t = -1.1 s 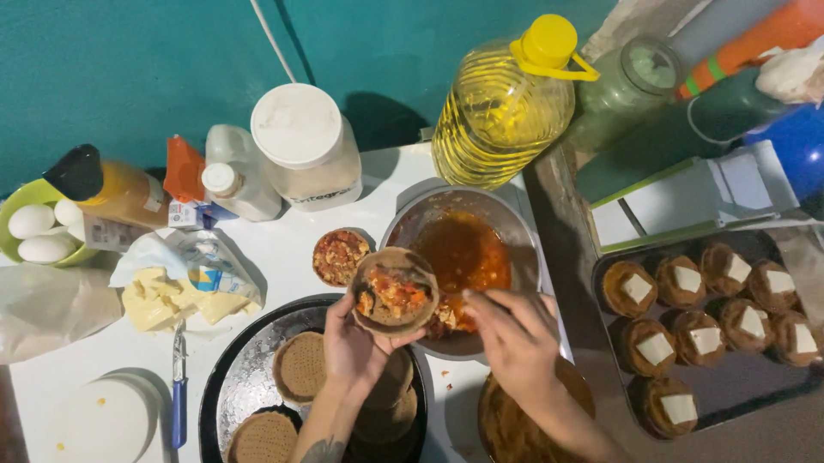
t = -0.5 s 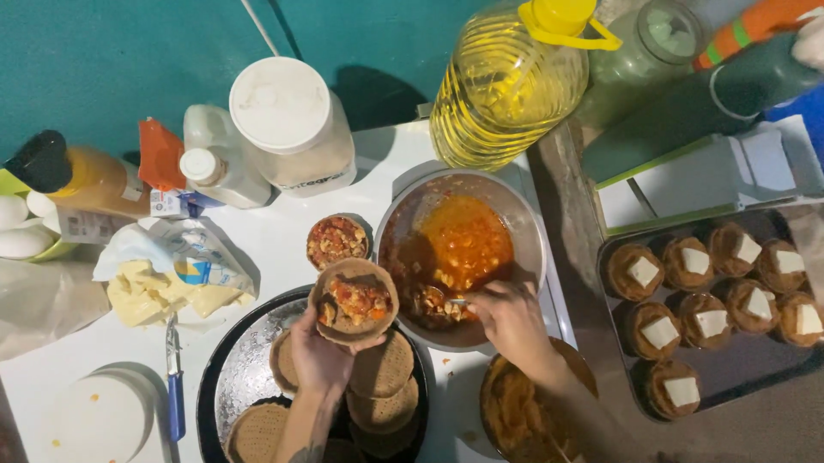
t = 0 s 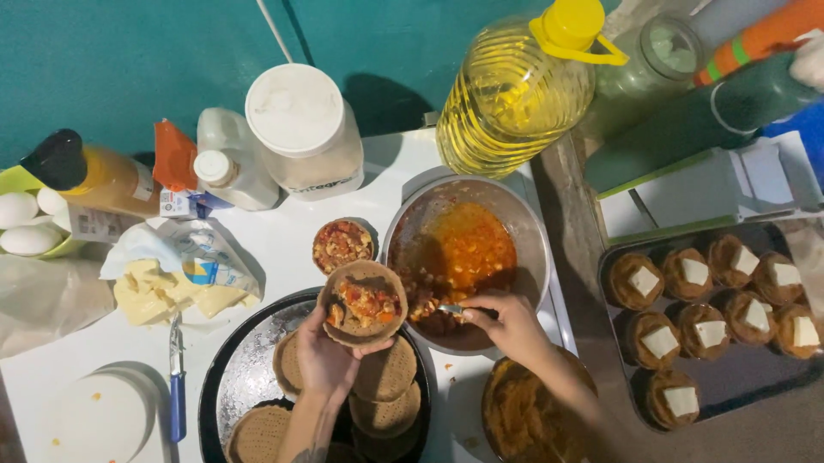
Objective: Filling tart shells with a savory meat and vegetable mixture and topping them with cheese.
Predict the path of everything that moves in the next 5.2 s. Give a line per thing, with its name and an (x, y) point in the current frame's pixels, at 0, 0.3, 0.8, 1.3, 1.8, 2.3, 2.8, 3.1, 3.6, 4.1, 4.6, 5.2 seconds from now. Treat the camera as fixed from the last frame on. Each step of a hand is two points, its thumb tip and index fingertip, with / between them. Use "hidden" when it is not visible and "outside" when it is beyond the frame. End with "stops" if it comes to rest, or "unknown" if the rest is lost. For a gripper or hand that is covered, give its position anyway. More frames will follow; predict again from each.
brown tart shell with filling: (363, 304) (358, 305) (407, 298) (414, 297) (372, 299) (345, 301) (348, 298) (343, 300) (385, 298) (385, 295) (350, 297) (343, 304)
metal spoon: (453, 309) (467, 289) (462, 292) (462, 310) (489, 273) (442, 303) (444, 311) (458, 299) (421, 307) (411, 335) (470, 280) (460, 319)
left hand: (324, 304)/(356, 280) (321, 308)/(349, 285) (361, 301)/(398, 279) (362, 296)/(410, 279) (331, 297)/(373, 274) (304, 307)/(336, 276) (303, 307)/(339, 276) (295, 309)/(332, 277) (336, 303)/(372, 279) (338, 300)/(377, 279) (306, 301)/(339, 278) (297, 310)/(330, 283)
right hand: (466, 315)/(461, 303) (483, 298)/(478, 286) (486, 303)/(483, 281) (495, 329)/(489, 315) (512, 297)/(512, 280) (458, 309)/(451, 299) (462, 325)/(455, 316) (475, 313)/(471, 302) (456, 333)/(448, 311) (455, 352)/(440, 332) (501, 300)/(493, 285) (484, 321)/(475, 311)

